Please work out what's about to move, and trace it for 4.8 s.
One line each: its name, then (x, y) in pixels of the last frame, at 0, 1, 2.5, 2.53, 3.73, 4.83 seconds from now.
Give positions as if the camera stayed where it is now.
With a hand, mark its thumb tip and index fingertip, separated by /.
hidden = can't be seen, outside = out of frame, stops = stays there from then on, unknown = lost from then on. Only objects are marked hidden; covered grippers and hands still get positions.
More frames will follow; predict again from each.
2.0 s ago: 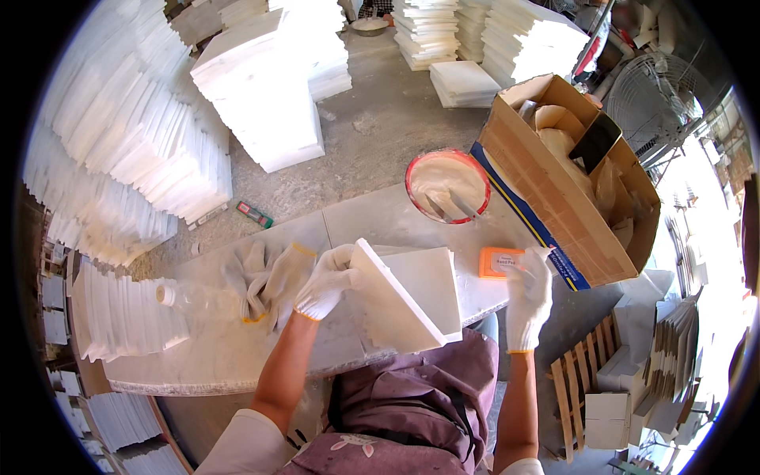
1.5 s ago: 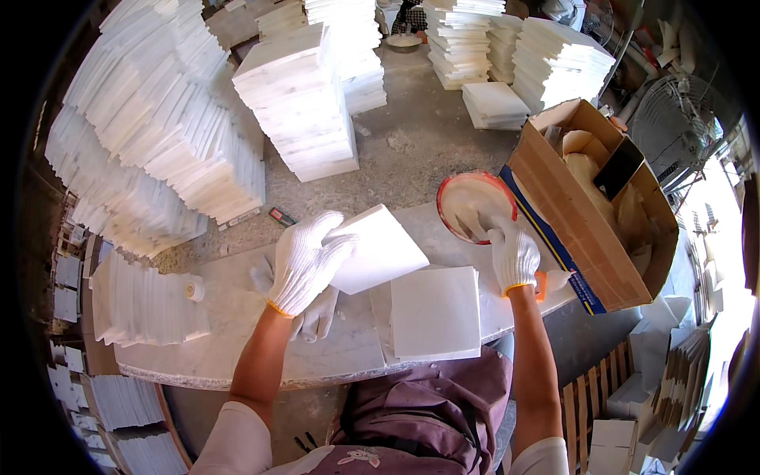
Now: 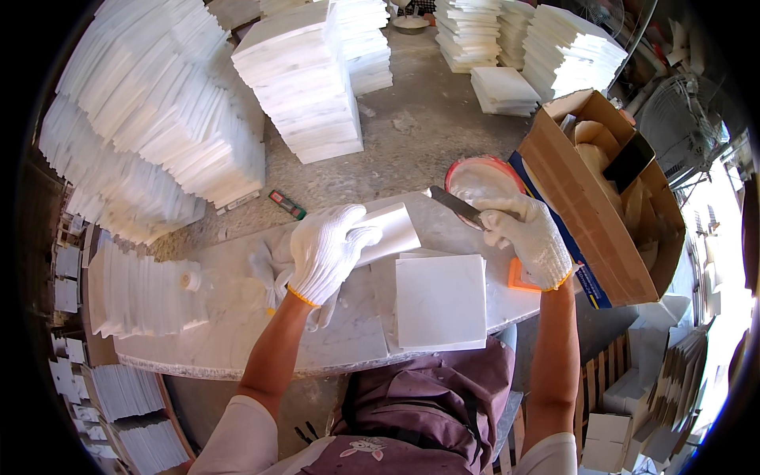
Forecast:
long flat metal scraper blade: (457, 205) (438, 211) (431, 211) (434, 210) (500, 212) (500, 212)
small translucent squeeze bottle: (564, 272) (564, 272) (564, 272) (564, 272) (564, 271) (456, 231)
right hand: (490, 217)/(479, 207) (470, 221)/(462, 209) (449, 218)/(442, 210) (455, 217)/(448, 208) (557, 280)/(572, 272) (469, 237)/(467, 211)

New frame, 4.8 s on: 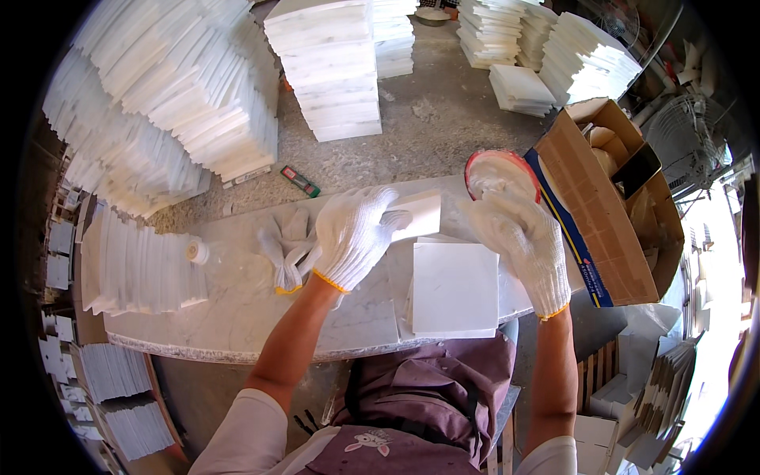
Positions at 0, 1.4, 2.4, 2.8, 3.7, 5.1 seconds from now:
white square marble tile: (404, 216) (403, 215) (402, 217) (400, 216) (420, 241) (442, 276)
small translucent squeeze bottle: (484, 216) (476, 210) (509, 220) (592, 267) (573, 263) (573, 263)
left hand: (403, 215)/(391, 202) (404, 216)/(391, 198) (401, 215)/(389, 196) (388, 212)/(382, 188) (391, 213)/(372, 220) (436, 249)/(411, 252)
right hand: (495, 223)/(494, 198) (489, 210)/(488, 191) (529, 231)/(520, 200) (588, 270)/(589, 262) (526, 241)/(540, 227) (534, 209)/(535, 201)

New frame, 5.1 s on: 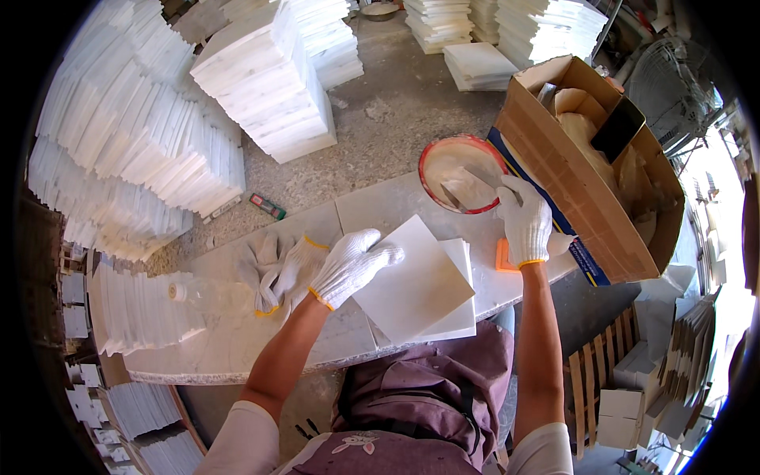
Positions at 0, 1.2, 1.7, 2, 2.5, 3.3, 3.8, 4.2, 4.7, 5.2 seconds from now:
long flat metal scraper blade: (488, 179) (456, 226) (439, 228) (438, 228) (443, 228) (437, 228) (446, 216) (484, 189) (477, 191) (477, 191)
small translucent squeeze bottle: (558, 243) (558, 243) (558, 243) (558, 243) (558, 243) (558, 243) (558, 243) (558, 243) (558, 243) (572, 250)
right hand: (503, 193)/(504, 183) (485, 244)/(477, 235) (465, 247)/(461, 233) (461, 247)/(462, 234) (466, 247)/(466, 233) (464, 243)/(461, 233) (472, 234)/(471, 225) (498, 202)/(501, 190) (558, 265)/(574, 259) (568, 256)/(572, 253)

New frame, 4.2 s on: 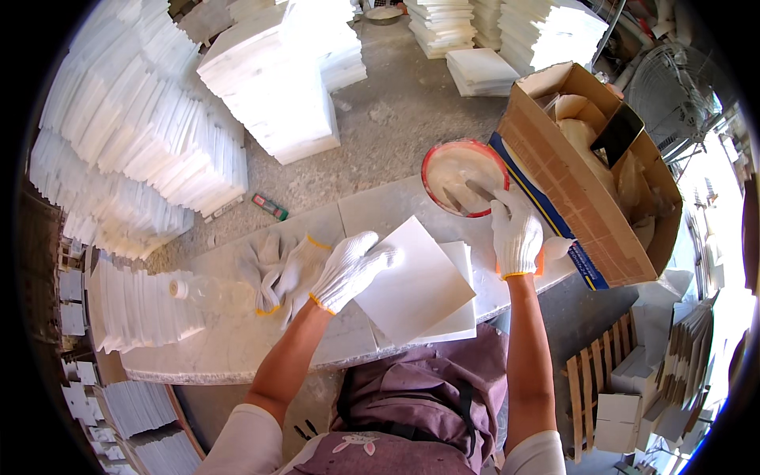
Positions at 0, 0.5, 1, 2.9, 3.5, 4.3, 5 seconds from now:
small translucent squeeze bottle: (556, 248) (556, 248) (570, 254) (453, 232) (455, 231) (565, 253) (561, 255)
left hand: (394, 256)/(375, 260) (390, 254)/(375, 261) (396, 254)/(376, 257) (406, 255)/(392, 249) (406, 253)/(392, 249) (400, 251)/(381, 255) (385, 243)/(384, 253)
right hand: (497, 206)/(500, 195) (556, 268)/(572, 263) (566, 259)/(570, 256) (455, 226)/(455, 213) (457, 227)/(455, 212) (559, 255)/(573, 247) (531, 272)/(550, 257)

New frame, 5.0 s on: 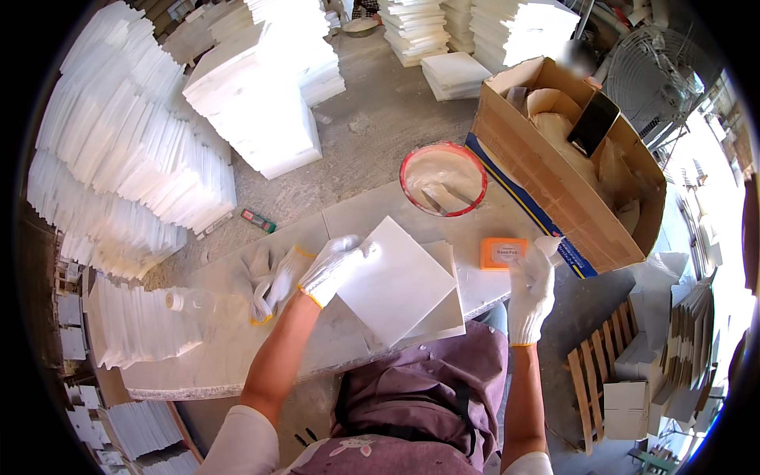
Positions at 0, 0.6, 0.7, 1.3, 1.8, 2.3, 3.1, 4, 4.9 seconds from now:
white square marble tile: (391, 280) (316, 238) (314, 238) (351, 213) (366, 196) (414, 302) (422, 313) (427, 320) (428, 325)
long flat metal scraper blade: (456, 195) (462, 191) (462, 188) (464, 199) (470, 186) (514, 314) (428, 356) (500, 295) (462, 295)
left hand: (371, 247)/(371, 256) (346, 221)/(371, 248) (349, 222)/(368, 247) (388, 209)/(402, 228) (390, 194)/(406, 216) (427, 255)/(420, 254) (447, 256)/(448, 241) (443, 278)/(452, 269) (442, 277)/(448, 271)
right hand: (518, 266)/(535, 250) (477, 198)/(477, 196) (479, 198)/(479, 195) (476, 201)/(471, 198) (492, 197)/(492, 187) (513, 323)/(498, 308) (436, 368)/(431, 357) (515, 311)/(511, 295) (488, 297)/(479, 287)

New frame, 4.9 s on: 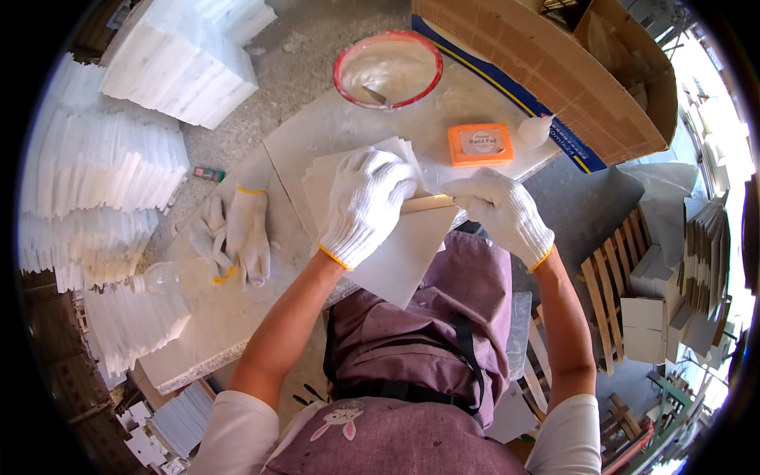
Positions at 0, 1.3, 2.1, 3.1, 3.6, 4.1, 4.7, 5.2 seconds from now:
white square marble tile: (394, 246) (397, 245) (381, 229) (388, 243) stops
long flat metal scraper blade: (427, 203) (456, 248) (512, 219) (464, 223) (454, 215) (453, 212) (451, 212) hidden
left hand: (403, 184)/(408, 176) (402, 183)/(410, 174) (452, 278)/(467, 263) (417, 208)/(417, 182) stops
right hand: (467, 202)/(454, 191) (496, 255)/(483, 231) (511, 242)/(504, 234) (454, 256)/(470, 223) (450, 244)/(468, 204) (451, 242)/(464, 204) (452, 242)/(459, 204) (453, 228)/(455, 197)

